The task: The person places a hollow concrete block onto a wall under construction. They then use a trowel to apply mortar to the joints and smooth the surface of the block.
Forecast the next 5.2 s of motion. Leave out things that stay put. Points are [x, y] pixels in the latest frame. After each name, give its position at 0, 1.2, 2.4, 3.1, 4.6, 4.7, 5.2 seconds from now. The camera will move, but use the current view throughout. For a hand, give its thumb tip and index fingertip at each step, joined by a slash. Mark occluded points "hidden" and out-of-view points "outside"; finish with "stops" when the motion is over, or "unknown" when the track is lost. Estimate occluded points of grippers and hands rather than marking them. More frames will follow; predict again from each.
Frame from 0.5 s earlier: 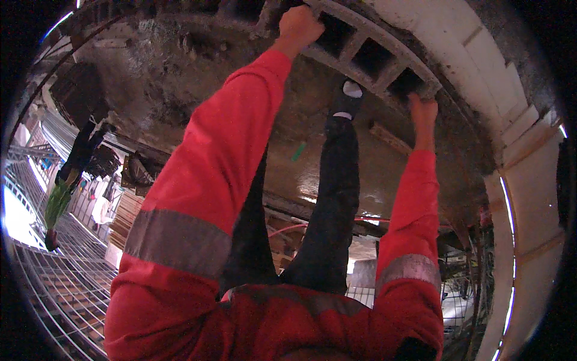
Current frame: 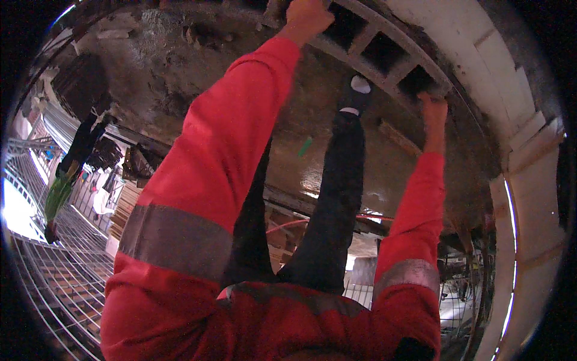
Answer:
left hand: [326, 14]/[320, 6] [323, 9]/[311, 0] [327, 21]/[315, 20] [329, 22]/[317, 21] [326, 24]/[312, 24] [326, 24]/[313, 24] [328, 15]/[312, 16]
right hand: [421, 92]/[426, 94] [419, 90]/[426, 91] [421, 89]/[428, 88] [436, 86]/[440, 91] [433, 101]/[431, 100] [430, 108]/[433, 107] [438, 97]/[439, 96]

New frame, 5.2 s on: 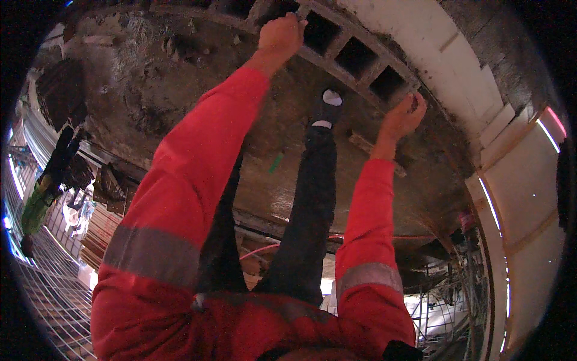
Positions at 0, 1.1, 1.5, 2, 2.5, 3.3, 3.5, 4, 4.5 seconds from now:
hollow concrete block: [356, 57] [357, 55] [356, 56] [357, 57] [361, 57] [423, 67] [424, 65] [395, 54] [394, 55]
small mason's trowel: [171, 44] [171, 44] [171, 44] [171, 44] [171, 44] [218, 47] [232, 49] [271, 56] [287, 44]
left hand: [306, 24]/[291, 26] [304, 17]/[290, 25] [307, 20]/[290, 22] [308, 22]/[292, 24] [313, 22]/[299, 24] [191, 62]/[181, 66] [194, 65]/[185, 68] [285, 59]/[275, 50] [287, 47]/[284, 37]
right hand: [410, 95]/[410, 95] [402, 66]/[403, 66] [401, 95]/[403, 99] [400, 94]/[404, 97] [399, 90]/[406, 96] [434, 109]/[436, 96] [437, 108]/[443, 101] [415, 90]/[423, 101] [418, 89]/[422, 104]

